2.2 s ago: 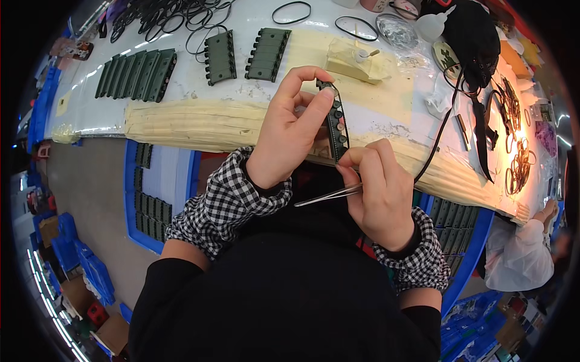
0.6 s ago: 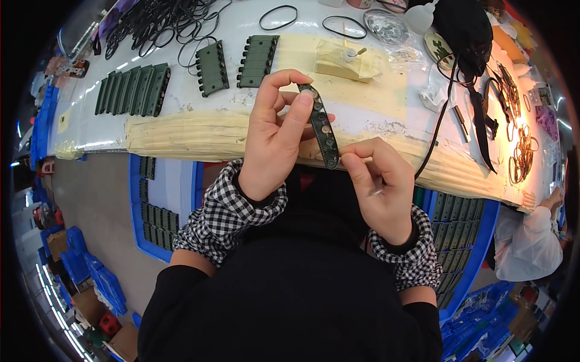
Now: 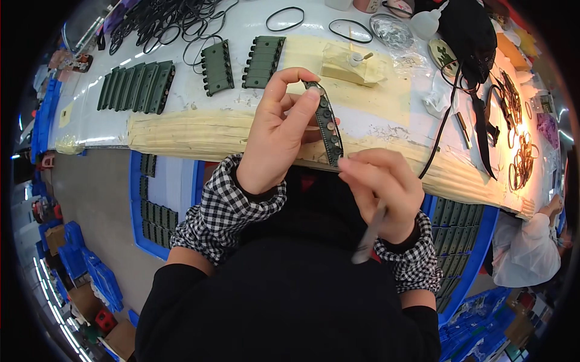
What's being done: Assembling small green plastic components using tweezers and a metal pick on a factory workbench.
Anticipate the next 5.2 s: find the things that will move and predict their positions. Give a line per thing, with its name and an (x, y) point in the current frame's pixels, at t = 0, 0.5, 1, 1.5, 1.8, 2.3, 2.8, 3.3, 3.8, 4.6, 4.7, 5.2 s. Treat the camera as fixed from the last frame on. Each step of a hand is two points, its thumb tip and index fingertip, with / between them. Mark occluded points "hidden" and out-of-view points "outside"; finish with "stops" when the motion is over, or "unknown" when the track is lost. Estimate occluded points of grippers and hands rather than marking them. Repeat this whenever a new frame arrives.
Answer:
metal tweezers: (371, 232) (330, 203) (319, 202) (325, 215) (386, 190) (387, 161) (384, 159) (352, 180) (357, 215) (384, 178) (385, 173) (382, 171)
left hand: (313, 92)/(315, 77) (313, 94)/(314, 80) (313, 96)/(313, 80) (312, 93)/(312, 78) (308, 95)/(310, 79) (313, 104)/(313, 85) (310, 101)/(312, 83) (309, 102)/(307, 85) (313, 104)/(311, 85) (306, 102)/(306, 85) (309, 103)/(309, 86) (311, 105)/(309, 87)
right hand: (349, 172)/(347, 158) (343, 165)/(342, 155) (340, 165)/(343, 161) (340, 173)/(337, 159) (346, 167)/(348, 155) (338, 168)/(340, 168) (343, 162)/(339, 167) (336, 174)/(348, 166) (345, 172)/(352, 164) (346, 161)/(350, 154) (342, 162)/(344, 160) (347, 160)/(357, 167)

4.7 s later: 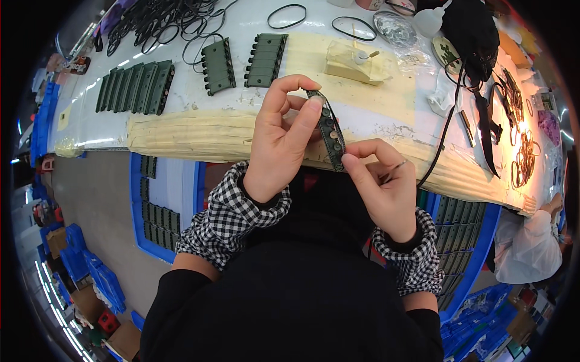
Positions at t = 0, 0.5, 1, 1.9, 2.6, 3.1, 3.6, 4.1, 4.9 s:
green plastic tank chassis: (328, 131) (331, 132) (330, 134) (328, 138) (334, 187) (335, 154) (342, 149) stops
metal tweezers: (391, 174) (387, 171) (398, 151) (406, 167) (410, 147) (395, 159) (433, 174) (413, 165) (404, 194)
black rubber track loop: (338, 127) (342, 128) (339, 132) (336, 138) (339, 194) (334, 160) (344, 156) (346, 156) (348, 152)
left hand: (313, 102)/(313, 85) (316, 105)/(313, 87) (317, 105)/(318, 88) (319, 113)/(323, 85) (345, 171)/(345, 156) (337, 161)/(339, 140) (334, 154)/(334, 141) (337, 156)/(338, 140) (340, 159)/(342, 141)
right hand: (347, 163)/(349, 160) (352, 160)/(362, 167) (349, 157)/(344, 158) (361, 159)/(352, 163) (363, 162)/(359, 150) (354, 153)/(354, 143) (402, 162)/(396, 158) (375, 165)/(378, 148) (366, 173)/(366, 159)

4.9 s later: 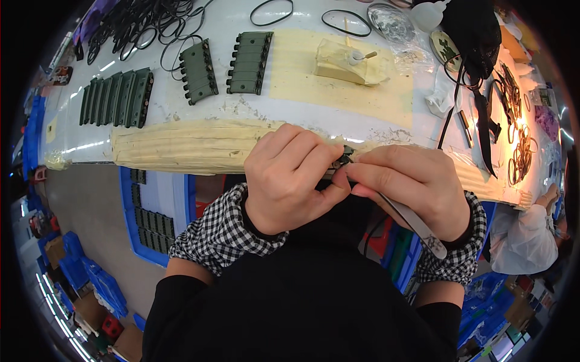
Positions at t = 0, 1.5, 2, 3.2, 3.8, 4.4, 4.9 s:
green plastic tank chassis: (340, 158) (326, 84) (330, 88) (326, 89) (325, 97) (335, 112) (343, 120)
metal tweezers: (402, 212) (416, 86) (419, 87) (434, 90) (389, 110) (409, 134) (436, 151)
black rubber track loop: (343, 164) (328, 93) (333, 97) (328, 97) (327, 107) (338, 121) (347, 127)
thin metal pick: (369, 56) (358, 79) (360, 77) (376, 65) (370, 52) stops
left hand: (334, 169)/(336, 151) (313, 100)/(317, 73) (316, 101)/(320, 76) (313, 104)/(315, 78) (310, 113)/(314, 86) (317, 127)/(326, 101) (324, 133)/(334, 108)
right hand: (362, 189)/(362, 174) (385, 56)/(374, 60) (392, 56)/(381, 57) (403, 55)/(399, 57) (354, 97)/(356, 71) (372, 134)/(399, 79) (382, 152)/(390, 123)

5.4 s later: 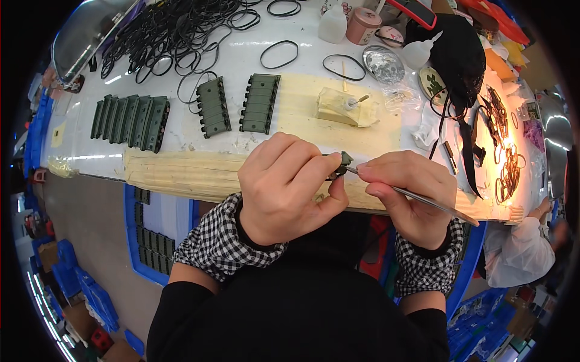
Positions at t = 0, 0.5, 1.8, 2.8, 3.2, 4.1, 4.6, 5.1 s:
green plastic tank chassis: (340, 166) (329, 171) (335, 174) (342, 155) (315, 135) (272, 183) (291, 197) (265, 193)
metal tweezers: (412, 195) (396, 165) (388, 171) (407, 147) (365, 194) (338, 202) (347, 205) (295, 211)
black rubber track loop: (343, 172) (334, 187) (338, 197) (356, 160) (335, 135) (281, 185) (322, 185) (300, 174)
left hand: (326, 175)/(332, 158) (319, 168)/(317, 157) (315, 169)/(322, 155) (325, 191)/(329, 150) (313, 172)/(311, 139) (275, 185)/(282, 176) (289, 188)/(284, 159) (252, 183)/(280, 168)
right hand: (363, 187)/(369, 171) (365, 163)/(374, 146) (352, 165)/(363, 158) (379, 125)/(377, 115) (326, 182)/(349, 180) (300, 189)/(310, 171) (312, 193)/(315, 173) (292, 215)/(271, 201)

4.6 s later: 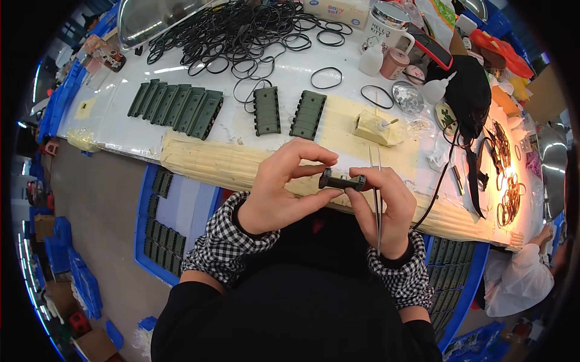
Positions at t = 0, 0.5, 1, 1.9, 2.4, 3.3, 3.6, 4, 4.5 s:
green plastic tank chassis: (343, 181) (317, 182) (288, 174) (203, 105) (217, 109) stops
metal tweezers: (378, 201) (334, 203) (332, 207) (383, 198) (454, 231) (519, 209) (527, 206) (512, 200) hidden
black rubber track loop: (360, 183) (341, 174) (305, 182) (217, 106) hidden hidden hidden hidden hidden
green plastic tank chassis: (266, 110) (266, 110) (266, 110) (266, 110) (263, 105) (237, 119) (238, 126) (287, 149) (278, 153)
left hand: (331, 184)/(334, 156) (299, 176)/(320, 171) (277, 162)/(301, 155) (212, 112)/(193, 99) (268, 110)/(255, 81) (233, 118)/(254, 91) (235, 124)/(252, 98) (289, 163)/(299, 119) (279, 160)/(287, 123)
right hand: (349, 190)/(356, 171) (330, 208)/(316, 191) (305, 222)/(303, 196) (359, 191)/(363, 173) (450, 206)/(441, 180) (516, 204)/(518, 205) (525, 202)/(526, 203) (509, 192)/(510, 193) (516, 195)/(516, 202)

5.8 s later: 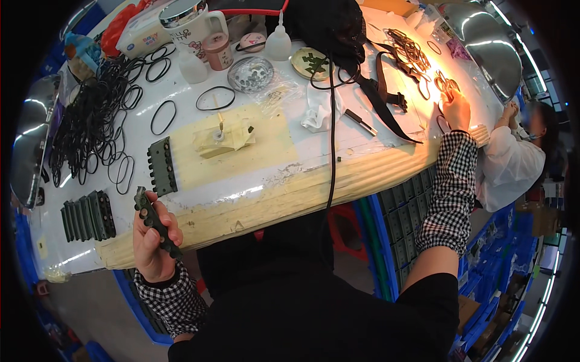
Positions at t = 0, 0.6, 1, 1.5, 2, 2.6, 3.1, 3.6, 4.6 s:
metal tweezers: hidden (465, 105) (345, 170) (322, 207) (325, 193) (321, 208) (328, 179) (335, 179) (324, 215)
green plastic tank chassis: (156, 222) (160, 225) (253, 215) (239, 228) (239, 240) (233, 239) (256, 253) (216, 236) (246, 245)
black rubber track loop: hidden hidden (289, 180) (270, 207) (269, 204) (267, 213) (275, 198) (266, 194) (266, 203)
left hand: (150, 232)/(153, 189) (159, 241)/(163, 191) (255, 241)/(277, 192) (239, 262)/(258, 211) (243, 279)/(257, 225) (238, 281)/(255, 223) (266, 288)/(273, 229) (227, 277)/(235, 200) (257, 280)/(262, 217)
right hand: (442, 93)/(447, 95) (457, 93)/(454, 91) (302, 166)/(296, 163) (276, 191)/(258, 180) (274, 185)/(263, 179) (271, 193)/(257, 187) (280, 172)/(273, 164) (283, 178)/(279, 172) (272, 191)/(262, 186)

